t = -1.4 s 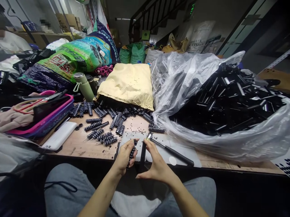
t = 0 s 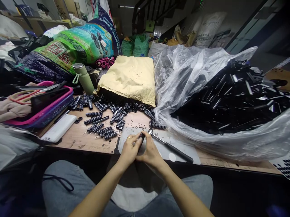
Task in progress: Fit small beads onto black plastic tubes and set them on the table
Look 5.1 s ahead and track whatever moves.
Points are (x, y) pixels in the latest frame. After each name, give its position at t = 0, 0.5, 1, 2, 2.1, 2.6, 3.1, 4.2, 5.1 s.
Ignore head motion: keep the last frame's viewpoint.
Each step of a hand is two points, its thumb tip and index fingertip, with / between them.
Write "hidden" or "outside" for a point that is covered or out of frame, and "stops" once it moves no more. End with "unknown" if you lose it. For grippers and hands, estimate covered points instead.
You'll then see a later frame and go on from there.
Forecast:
small mallet with black handle: (170, 147) (169, 145) (142, 156) (169, 153) stops
black plastic tube shell: (142, 143) (140, 141) (136, 143) hidden hidden hidden hidden hidden hidden
beaded black roller: hidden hidden hidden (126, 108) (128, 114) (141, 129) (142, 139) (140, 149) (137, 148)
black plastic tube shell: hidden hidden hidden hidden (180, 112) (173, 123) (152, 137) (145, 161) (140, 148)
left hand: (142, 141)/(142, 134) (134, 144)/(142, 140) (145, 153)/(146, 141) (127, 115)/(128, 110) (130, 116)/(130, 110) (149, 128)/(146, 128) (153, 132)/(151, 135) (149, 157)/(144, 158) (141, 134)/(143, 136)
right hand: (137, 155)/(141, 132) (167, 147)/(167, 153) (142, 154)/(142, 158) (183, 114)/(185, 113) (179, 114)/(181, 112) (175, 118)/(173, 116) (156, 144)/(150, 144) (154, 146)/(139, 166) (138, 161)/(139, 133)

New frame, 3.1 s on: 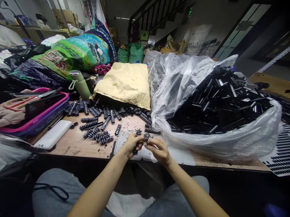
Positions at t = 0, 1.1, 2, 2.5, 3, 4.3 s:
small mallet with black handle: (162, 156) (162, 156) (162, 156) (163, 155) (158, 161) (161, 154)
beaded black roller: (137, 142) (134, 152) (132, 152) (135, 145) (133, 149) hidden
black plastic tube shell: (147, 139) (139, 163) (135, 151) (137, 144) (138, 148) hidden
left hand: (147, 134)/(145, 138) (143, 159)/(138, 161) (136, 137)/(138, 139) (133, 150)/(138, 143) (135, 152)/(139, 145) (122, 127)/(121, 127)
right hand: (151, 146)/(145, 146) (148, 148)/(134, 169) (133, 165)/(134, 136) (148, 151)/(151, 142) (157, 157)/(160, 167) (181, 115)/(183, 115)

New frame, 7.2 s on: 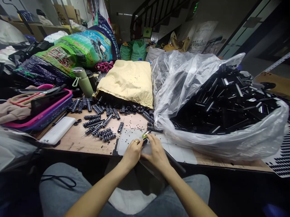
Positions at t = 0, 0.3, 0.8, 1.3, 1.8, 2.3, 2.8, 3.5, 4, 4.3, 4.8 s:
small mallet with black handle: (167, 155) (169, 148) (145, 158) (163, 147) (166, 156) (166, 156) (166, 156) (166, 156) (166, 156) (166, 156) (171, 150)
black plastic tube shell: (144, 144) (141, 142) (137, 143) hidden hidden hidden hidden hidden hidden hidden hidden
beaded black roller: hidden hidden hidden hidden (115, 127) (127, 147) (117, 133) (135, 148) (136, 151) (138, 145) (136, 143)
black plastic tube shell: (97, 123) (97, 123) (97, 123) (97, 123) (97, 123) (97, 122) (127, 131) (143, 152) (139, 150) (140, 143) (141, 142)
left hand: (140, 147)/(144, 139) (136, 146)/(142, 141) (145, 155)/(145, 141) (129, 138)/(129, 134) (117, 129)/(118, 127) (129, 147)/(131, 141) (126, 132)/(124, 134) (138, 135)/(141, 133) (141, 136)/(142, 138) (141, 143)/(142, 135) (135, 146)/(142, 141)
right hand: (148, 150)/(149, 137) (167, 148)/(166, 153) (145, 155)/(145, 162) (159, 147)/(163, 153) (154, 119)/(153, 120) (103, 119)/(104, 121) (132, 134)/(130, 138) (141, 168)/(144, 134) (137, 164)/(140, 135) (137, 154)/(141, 134) (167, 151)/(166, 155)

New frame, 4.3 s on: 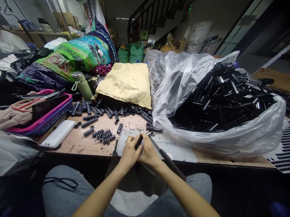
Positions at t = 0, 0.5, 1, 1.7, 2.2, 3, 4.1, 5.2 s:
small mallet with black handle: (164, 154) (169, 148) (141, 157) (158, 150) (162, 153) stops
beaded black roller: hidden hidden hidden hidden (111, 113) (139, 136) (133, 138) (133, 144)
black plastic tube shell: hidden hidden hidden hidden hidden (149, 143) (141, 140) (134, 143)
left hand: (140, 142)/(141, 135) (134, 145)/(141, 140) (145, 152)/(145, 141) (109, 111)/(108, 109) (115, 115)/(112, 110) (147, 129)/(147, 133) (135, 128)/(137, 125) (134, 147)/(138, 139)
right hand: (136, 154)/(139, 133) (165, 149)/(164, 153) (142, 154)/(142, 158) (156, 145)/(159, 147) (173, 106)/(173, 107) (153, 136)/(155, 137) (142, 149)/(141, 124) (135, 155)/(133, 134)

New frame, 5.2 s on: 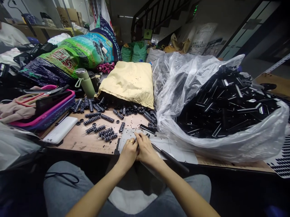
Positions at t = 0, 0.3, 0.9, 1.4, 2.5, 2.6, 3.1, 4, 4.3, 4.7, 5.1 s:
small mallet with black handle: (166, 154) (169, 155) (155, 156) (165, 151) (171, 154) (171, 154) (171, 154) (171, 154) (171, 154) (174, 158) (170, 158)
black plastic tube shell: (148, 129) (148, 129) (148, 129) (148, 129) (136, 148) (141, 159) (154, 151) (138, 149) (143, 145) stops
beaded black roller: (107, 118) (107, 118) (107, 118) (107, 118) (107, 118) (108, 118) (117, 115) (135, 149) (140, 148) (137, 145) (137, 144)
left hand: (137, 147)/(140, 139) (135, 147)/(141, 142) (145, 154)/(145, 142) (140, 161)/(145, 157) (121, 127)/(123, 126) (114, 122)/(117, 120) (120, 114)/(122, 112) (138, 134)/(141, 136) (141, 148)/(144, 139) (136, 147)/(143, 143) (136, 146)/(143, 141)
right hand: (137, 155)/(136, 134) (164, 151)/(166, 155) (150, 153)/(149, 160) (160, 148)/(163, 153) (132, 163)/(134, 138) (138, 170)/(140, 144) (152, 162)/(153, 139) (136, 162)/(138, 133) (142, 155)/(143, 137) (171, 153)/(174, 153) (166, 160)/(165, 163)

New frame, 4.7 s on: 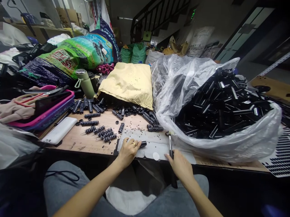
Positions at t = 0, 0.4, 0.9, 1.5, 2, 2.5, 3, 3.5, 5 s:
small mallet with black handle: (172, 157) (168, 156) (141, 162) (163, 150) (162, 148) (170, 152) stops
beaded black roller: hidden hidden hidden hidden (121, 114) (135, 135) (131, 132) (136, 131) (136, 148)
black plastic tube shell: hidden hidden hidden hidden hidden (179, 117) (177, 120) (146, 128) (139, 148)
left hand: (136, 146)/(142, 142) (136, 146)/(142, 141) (144, 153)/(146, 142) (119, 110)/(114, 108) (125, 113)/(119, 109) (137, 138)/(137, 128) (136, 133)/(133, 125) (146, 129)/(142, 129) (139, 134)/(141, 137)
right hand: (170, 153)/(173, 152) (165, 159)/(163, 162) (143, 161)/(143, 165) (159, 148)/(163, 152) (157, 148)/(162, 151) (178, 117)/(179, 116) (174, 118)/(179, 115) (146, 133)/(150, 134) (136, 163)/(139, 133)

